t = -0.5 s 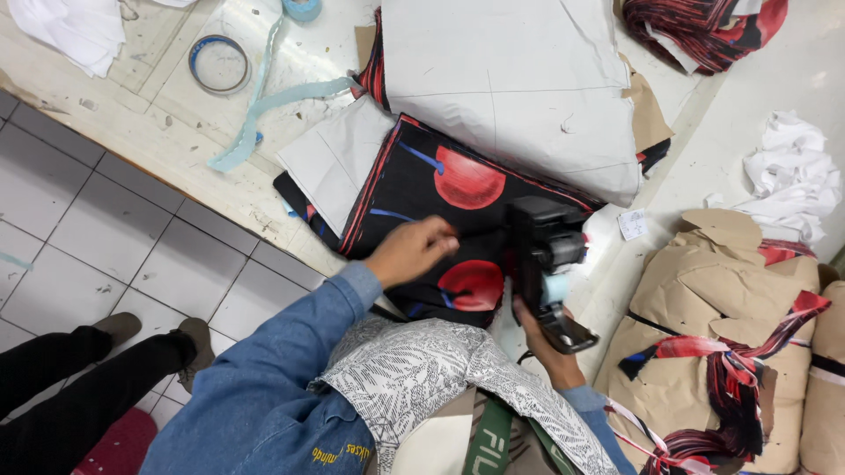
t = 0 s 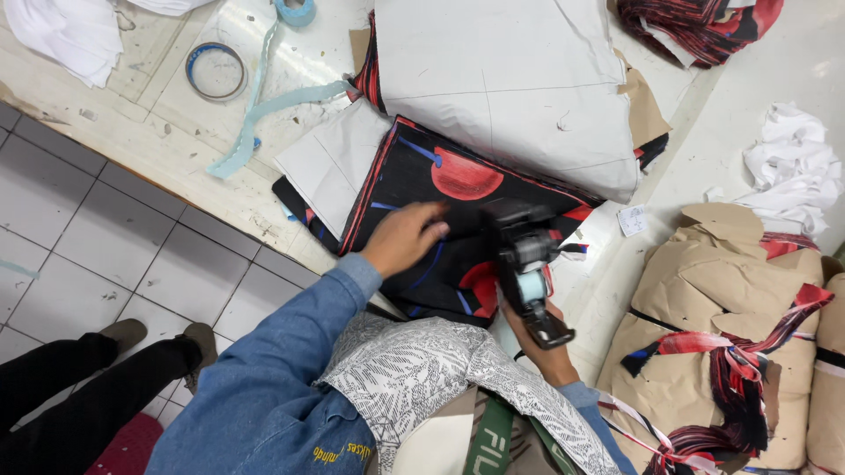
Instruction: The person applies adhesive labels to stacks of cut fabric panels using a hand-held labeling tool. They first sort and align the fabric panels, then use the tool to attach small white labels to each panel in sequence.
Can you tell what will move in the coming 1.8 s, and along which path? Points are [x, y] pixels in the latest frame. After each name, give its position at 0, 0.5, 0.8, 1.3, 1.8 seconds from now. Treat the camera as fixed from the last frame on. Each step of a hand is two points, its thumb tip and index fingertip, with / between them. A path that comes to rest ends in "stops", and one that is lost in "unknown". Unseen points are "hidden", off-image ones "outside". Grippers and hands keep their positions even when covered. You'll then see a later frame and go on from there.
black hand-held labeling tool: [527, 268] [508, 270] [582, 266] [567, 266] [548, 265]
black fabric panel with red and blue print: [446, 247] [440, 233] [464, 252] [462, 254] [457, 253]
left hand: [447, 239]/[441, 232] [434, 220]/[431, 202] [459, 264]/[454, 261] [459, 252]/[453, 250] [452, 241]/[445, 238]
right hand: [494, 307]/[508, 307] [488, 307]/[502, 304] [539, 297]/[536, 308] [525, 301]/[529, 313] [509, 297]/[517, 306]

